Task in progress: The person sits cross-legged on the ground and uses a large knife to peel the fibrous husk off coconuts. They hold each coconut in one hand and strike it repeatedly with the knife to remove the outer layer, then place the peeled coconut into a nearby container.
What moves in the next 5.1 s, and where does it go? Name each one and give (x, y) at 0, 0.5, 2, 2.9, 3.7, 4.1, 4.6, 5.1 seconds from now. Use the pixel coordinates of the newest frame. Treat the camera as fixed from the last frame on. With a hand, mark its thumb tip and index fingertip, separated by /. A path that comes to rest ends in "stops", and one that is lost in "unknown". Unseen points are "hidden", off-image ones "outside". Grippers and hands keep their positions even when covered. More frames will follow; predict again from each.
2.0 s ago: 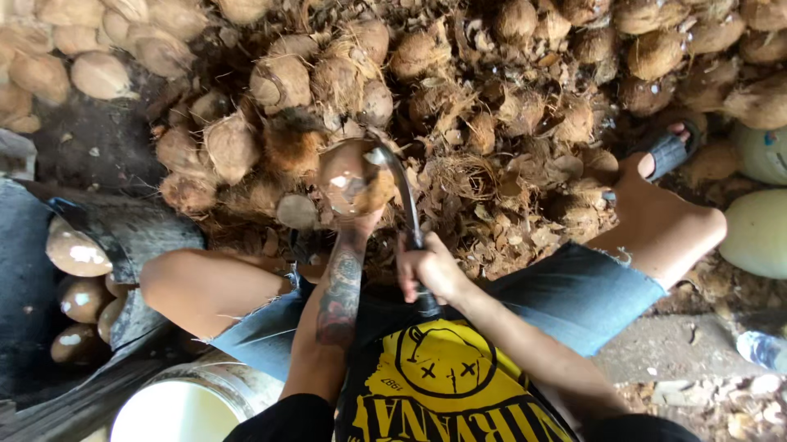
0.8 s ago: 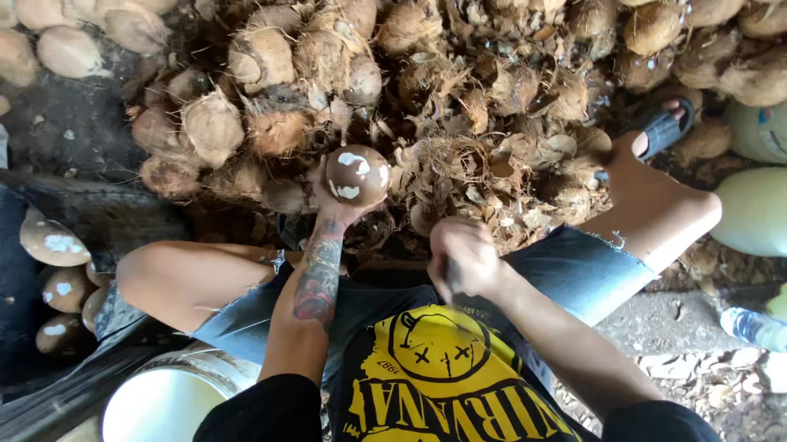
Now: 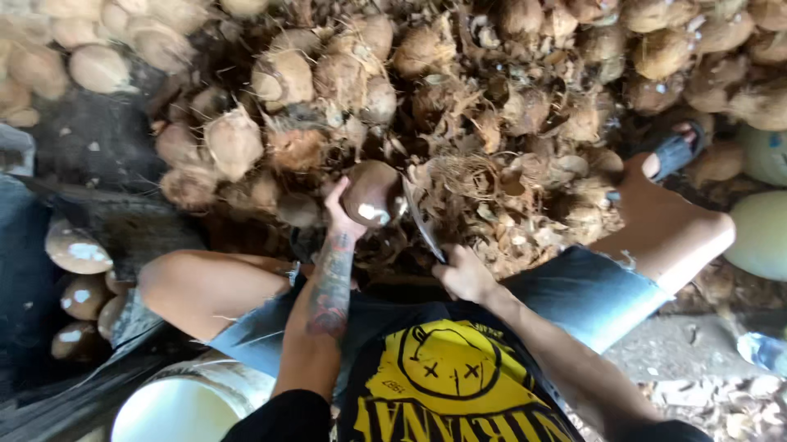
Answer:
large curved knife: (422, 225) (661, 385) (652, 341) (526, 264) (433, 197) (416, 214) (417, 220) (423, 207)
smooth brown coconut with white patches: (374, 194) (382, 193) (368, 175) (367, 162) (383, 175) (380, 177) (379, 175) (367, 171)
left hand: (344, 180)/(363, 176) (353, 177)/(373, 175) (338, 169)/(352, 166) (335, 156)/(354, 142) (360, 172)/(361, 149) (352, 177)/(361, 159) (353, 160)/(363, 178) (324, 164)/(353, 154)
right hand: (434, 279)/(447, 291) (427, 271)/(422, 258) (447, 310)/(457, 318) (448, 310)/(464, 313) (423, 243)/(426, 225) (425, 274)/(434, 288) (410, 265)/(416, 288) (424, 253)/(432, 257)

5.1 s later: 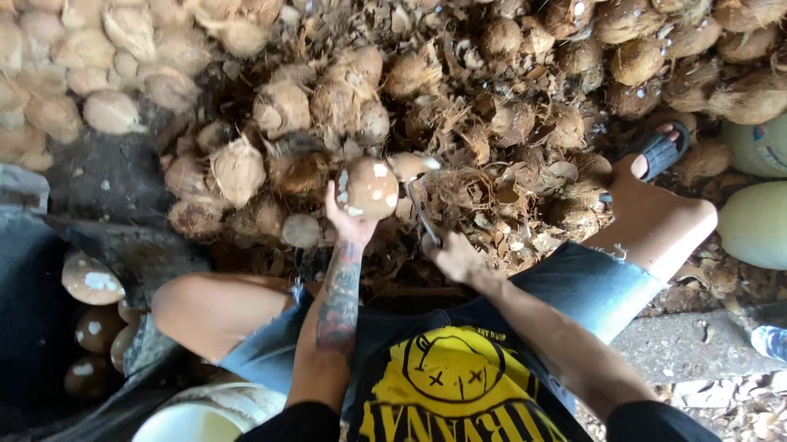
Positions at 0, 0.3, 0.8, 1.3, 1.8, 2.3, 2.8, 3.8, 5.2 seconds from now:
large curved knife: (423, 219) (415, 229) (418, 244) (405, 255) (413, 244) (426, 233) (410, 253) (435, 233) (423, 227)
smooth brown coconut with white patches: (368, 189) (368, 191) (375, 212) (373, 210) (367, 206) (358, 208) (363, 202) (372, 192) (381, 208)
left hand: (327, 184)/(354, 174) (326, 186)/(354, 178) (342, 191)/(362, 187) (350, 192)/(364, 193) (334, 196)/(354, 192) (326, 199)/(354, 181) (324, 203)/(347, 184) (332, 191)/(356, 181) (354, 186)/(371, 199)
right hand: (427, 263)/(434, 267) (428, 267)/(430, 263) (445, 283)/(438, 258) (447, 278)/(437, 256) (436, 277)/(439, 257) (435, 271)/(435, 268) (431, 276)/(427, 264) (434, 272)/(442, 273) (436, 271)/(444, 267)

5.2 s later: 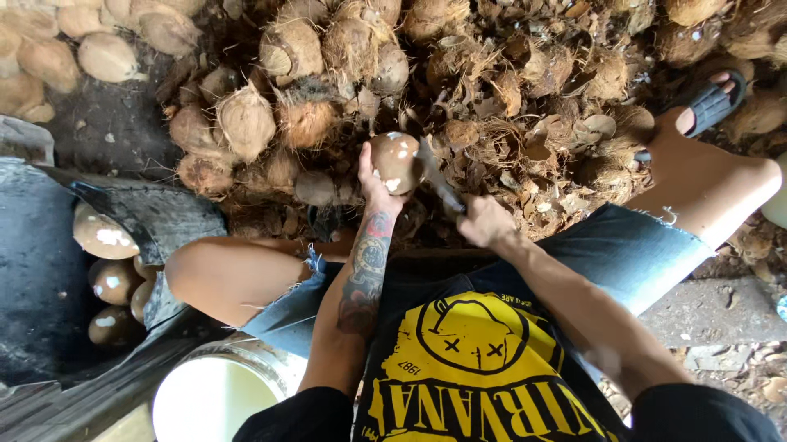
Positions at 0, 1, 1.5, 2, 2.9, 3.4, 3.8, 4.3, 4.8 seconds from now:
large curved knife: (440, 184) (448, 175) (433, 199) (464, 184) (435, 211) (477, 182) (499, 157) (464, 190) (448, 209)
left hand: (367, 139)/(384, 154) (364, 140)/(384, 145) (374, 131)/(383, 147) (375, 143)/(390, 159) (363, 144)/(391, 153) (358, 139)/(383, 148) (359, 149)/(385, 147) (341, 151)/(377, 138) (356, 141)/(382, 145)
right hand: (454, 230)/(461, 226) (468, 227)/(470, 209) (474, 243)/(467, 213) (475, 223)/(478, 223) (468, 234)/(461, 207) (472, 216)/(476, 217) (497, 206)/(490, 210) (478, 231)/(485, 224) (479, 247)/(477, 210)

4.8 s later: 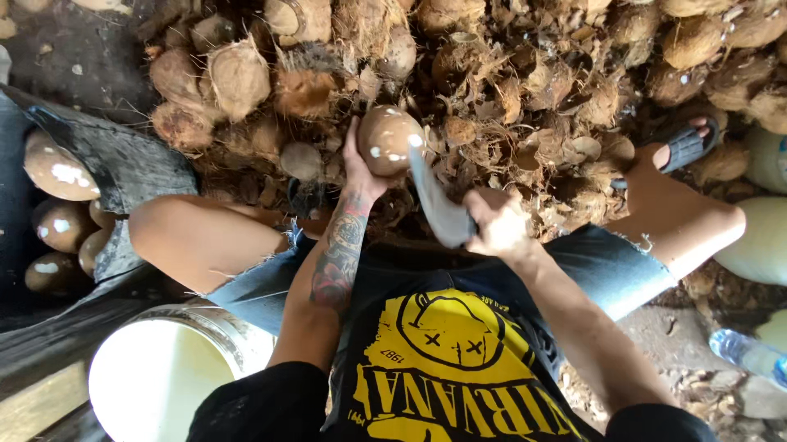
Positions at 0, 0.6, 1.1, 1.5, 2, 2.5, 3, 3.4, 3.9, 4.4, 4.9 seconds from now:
large curved knife: (437, 206) (459, 166) (462, 133) (464, 123) (472, 154) (472, 154) (472, 154) (472, 154) (472, 154) (465, 138) (463, 143)
smooth brown coconut with white patches: (390, 140) (395, 157) (398, 161) (410, 155) (115, 55) outside (22, 153) (31, 146) stops
left hand: (358, 121)/(382, 132) (371, 134)/(381, 153) (376, 136)/(378, 157) (387, 129)/(396, 140) (18, 69)/(80, 39) (100, 203)/(67, 217) (107, 201)/(89, 214) (118, 202)/(91, 216) (122, 204)/(100, 215) (80, 198)/(85, 197) (379, 14)/(353, 16)
right hand: (463, 247)/(466, 210) (458, 203)/(465, 193) (455, 178)/(473, 163) (455, 151)/(464, 147) (101, 32)/outside (20, 176)/outside (64, 135)/outside (38, 141)/(35, 142) (483, 187)/(483, 190) (474, 189)/(475, 182) (469, 192)/(487, 159)

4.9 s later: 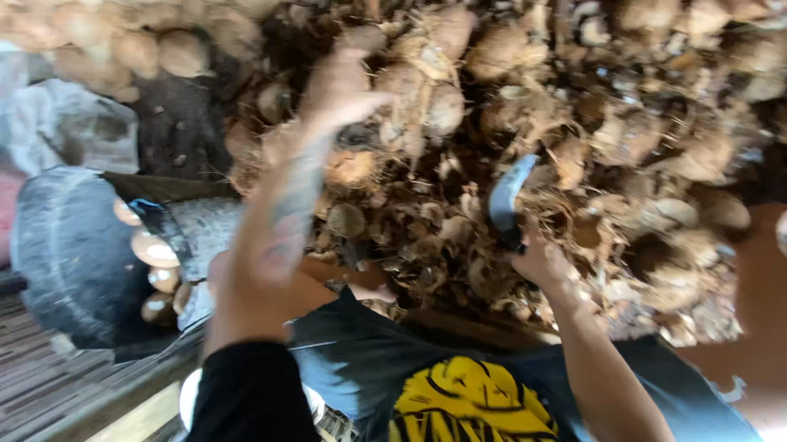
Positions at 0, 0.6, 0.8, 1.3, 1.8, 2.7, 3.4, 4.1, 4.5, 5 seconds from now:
large curved knife: (504, 203) (502, 205) (507, 202) (599, 279) (467, 275) (564, 360) (471, 277) (493, 270) (573, 226) (559, 213)
hairy brown coconut: (401, 98) (413, 117) (420, 133) (439, 193) (438, 224) (445, 226) (434, 220) (428, 210) (453, 272) (445, 287)
tuft of coconut husk fiber: hidden hidden hidden hidden hidden hidden hidden (462, 190) (474, 257) (475, 275)
left hand: (397, 98)/(373, 99) (441, 101)/(405, 84) (342, 142)/(360, 177) (392, 190)/(417, 187) (411, 208)/(429, 207) (423, 248)/(429, 210) (403, 207)/(430, 208) (395, 203)/(424, 208) (449, 266)/(465, 234) (449, 309)/(492, 266)
right hand: (507, 259)/(533, 219) (499, 270)/(523, 242) (501, 268)/(520, 254) (506, 325)/(514, 336) (452, 335)/(456, 324) (496, 338)/(503, 354) (471, 319)/(478, 330) (478, 313)/(477, 338) (481, 288)/(495, 258) (468, 302)/(487, 275)

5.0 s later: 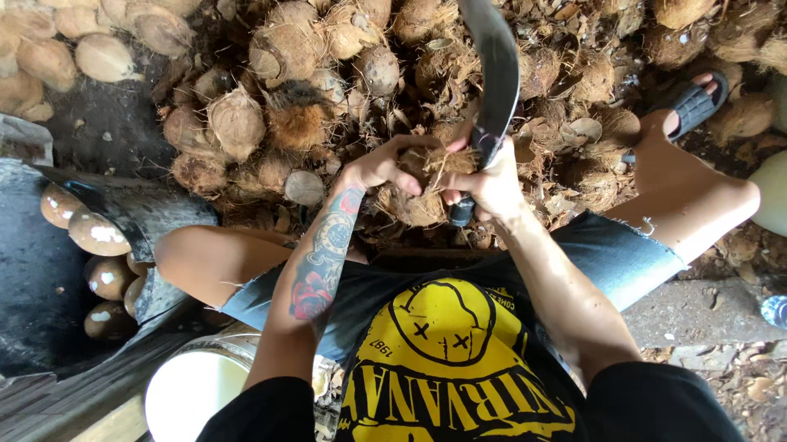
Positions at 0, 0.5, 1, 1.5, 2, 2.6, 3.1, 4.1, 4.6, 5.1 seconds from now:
large curved knife: (498, 80) (578, 53) (661, 39) (467, 120) (469, 150) (431, 177) (435, 204) (412, 185) (428, 210) (501, 262)
hairy brown coconut: (416, 194) (394, 174) (375, 175) (359, 173) (368, 168) (375, 166) (379, 166) (372, 160) (375, 161) (379, 165)
tuft of coconut husk fiber: (440, 163) (495, 116) (584, 81) hidden hidden hidden hidden hidden hidden hidden
left hand: (423, 204)/(453, 165) (375, 176)/(378, 149) (341, 171)/(353, 161) (314, 145)/(358, 136) (337, 134)/(366, 136) (355, 148)/(354, 151) (353, 139)/(366, 139) (352, 143)/(363, 146) (352, 138)/(359, 146) (351, 141)/(366, 144)
right hand: (439, 183)/(450, 151) (476, 129)/(504, 103) (560, 95)/(570, 105) (468, 169)/(486, 132) (455, 209)/(457, 204) (438, 243)/(442, 249) (443, 250)/(451, 258) (437, 246)/(442, 243) (434, 245)/(429, 231) (436, 254)/(428, 248)

